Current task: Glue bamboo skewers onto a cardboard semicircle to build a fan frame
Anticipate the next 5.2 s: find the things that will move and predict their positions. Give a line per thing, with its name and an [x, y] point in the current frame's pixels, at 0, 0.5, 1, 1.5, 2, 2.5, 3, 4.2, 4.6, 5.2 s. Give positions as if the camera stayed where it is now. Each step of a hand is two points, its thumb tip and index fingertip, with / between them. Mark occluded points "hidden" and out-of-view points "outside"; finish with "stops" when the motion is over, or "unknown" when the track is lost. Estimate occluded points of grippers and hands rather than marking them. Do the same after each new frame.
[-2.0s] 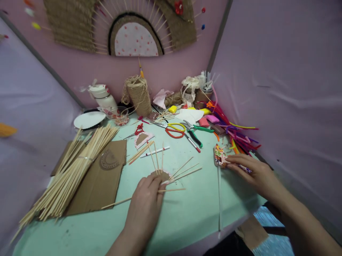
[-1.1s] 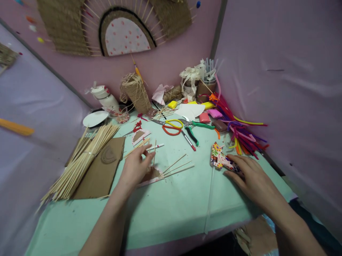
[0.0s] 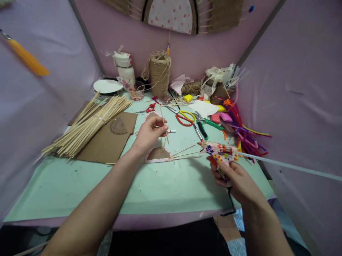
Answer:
floral hot glue gun: [220, 152] [191, 153] [181, 152] [181, 152] [181, 153] [181, 153] [182, 152] [210, 147] [219, 145] [228, 161]
short bamboo skewer: [164, 124] [147, 122] [144, 120] [143, 119] [143, 119] [143, 119] [143, 118] [143, 118] [145, 120] [158, 131]
left hand: [169, 127]/[165, 123] [153, 123]/[150, 121] [149, 123]/[147, 122] [149, 123]/[147, 122] [149, 123]/[147, 121] [149, 124]/[147, 122] [149, 123]/[147, 121] [149, 123]/[147, 122] [151, 123]/[149, 122] [163, 128]/[160, 131]
right hand: [216, 160]/[213, 166] [188, 159]/[195, 175] [177, 157]/[187, 168] [177, 158]/[185, 167] [178, 157]/[188, 169] stops

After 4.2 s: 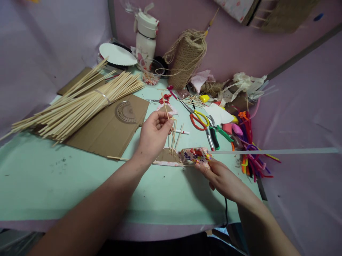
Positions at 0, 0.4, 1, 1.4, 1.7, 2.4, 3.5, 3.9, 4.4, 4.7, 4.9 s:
floral hot glue gun: [224, 160] [234, 160] [238, 178] stops
short bamboo skewer: [167, 112] [168, 115] [179, 132] [188, 153] [187, 155] hidden hidden hidden hidden hidden hidden
left hand: [173, 120]/[171, 118] [175, 121]/[173, 119] [189, 131]/[183, 133] [202, 150]/[190, 150] [180, 125]/[177, 127] [178, 160]/[166, 145] [173, 156]/[163, 151] [166, 155]/[163, 152] [166, 155]/[162, 152] [172, 156]/[162, 152] [172, 155]/[163, 152]

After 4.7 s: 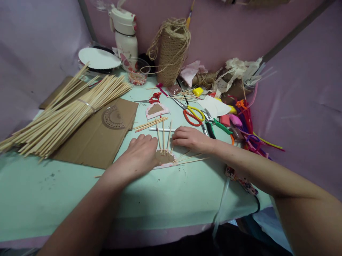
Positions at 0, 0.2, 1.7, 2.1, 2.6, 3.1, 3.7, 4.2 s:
left hand: [164, 159]/[154, 155] [164, 158]/[155, 155] [164, 152]/[154, 148] [154, 133]/[151, 132] [165, 172]/[160, 149] [167, 165]/[163, 145] [167, 164]/[164, 149] [168, 165]/[163, 154]
right hand: [177, 143]/[171, 146] [177, 145]/[172, 146] [200, 150]/[194, 149] [241, 179]/[235, 173] [237, 196]/[230, 190] [215, 168]/[208, 165] [184, 154]/[182, 157] [186, 154]/[184, 155]

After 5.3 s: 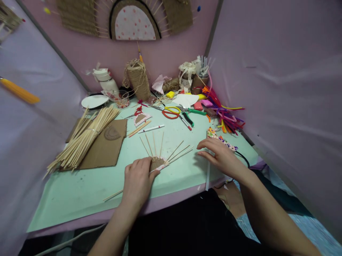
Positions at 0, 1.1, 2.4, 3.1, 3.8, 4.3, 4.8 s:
floral hot glue gun: [216, 137] [216, 137] [216, 137] [216, 137] [215, 140] [216, 140] [225, 133]
short bamboo skewer: hidden hidden hidden hidden [143, 126] [147, 122] [157, 139]
left hand: [156, 169]/[153, 162] [157, 173]/[156, 162] [159, 176]/[160, 170] [128, 124]/[130, 123] [136, 128]/[136, 127] [147, 133]/[148, 132] [158, 145]/[158, 145]
right hand: [199, 152]/[198, 152] [190, 162]/[186, 161] [176, 175]/[171, 169] [182, 169]/[177, 165] [221, 146]/[218, 141] [216, 146]/[219, 137] [222, 143]/[221, 142]

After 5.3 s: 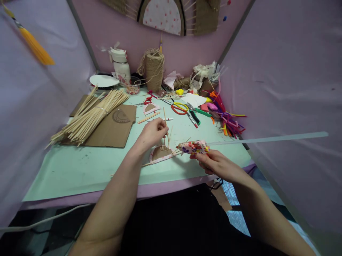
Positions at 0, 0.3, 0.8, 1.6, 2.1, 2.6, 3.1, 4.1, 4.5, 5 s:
floral hot glue gun: [194, 148] [185, 149] [181, 149] [180, 148] [179, 147] [180, 147] [182, 147] [217, 142] [221, 140] [221, 140]
short bamboo skewer: [166, 124] [166, 124] [164, 124] [165, 124] [166, 124] [165, 125] [166, 124] [163, 119] [184, 145] [174, 142]
left hand: [167, 130]/[166, 130] [165, 130]/[166, 131] [162, 130]/[164, 130] [163, 130]/[164, 130] [163, 131]/[165, 131] [163, 131]/[165, 131] [164, 131]/[165, 132] [163, 124]/[162, 126] [186, 151]/[188, 153] [168, 162]/[174, 156]
right hand: [195, 154]/[196, 163] [184, 153]/[187, 161] [181, 152]/[187, 162] [180, 152]/[187, 163] [179, 150]/[186, 160] [180, 150]/[187, 160] [182, 149]/[187, 157] [221, 147]/[221, 139] [189, 150]/[181, 145] [178, 132]/[176, 137]

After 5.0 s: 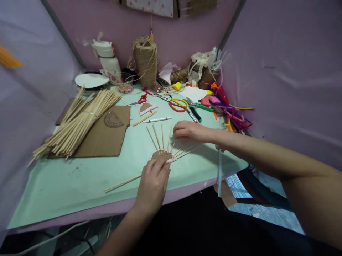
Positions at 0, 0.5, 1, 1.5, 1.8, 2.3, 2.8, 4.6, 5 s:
short bamboo skewer: [173, 145] [172, 146] [172, 146] [172, 147] [172, 147] [175, 138] [173, 143] [172, 137] [172, 137]
right hand: [177, 135]/[176, 140] [174, 138]/[172, 143] [173, 139]/[175, 144] [174, 141]/[173, 143] [174, 141]/[172, 142] [187, 124]/[185, 127] [177, 135]/[174, 138] [168, 85]/[167, 87] [187, 134]/[181, 133]

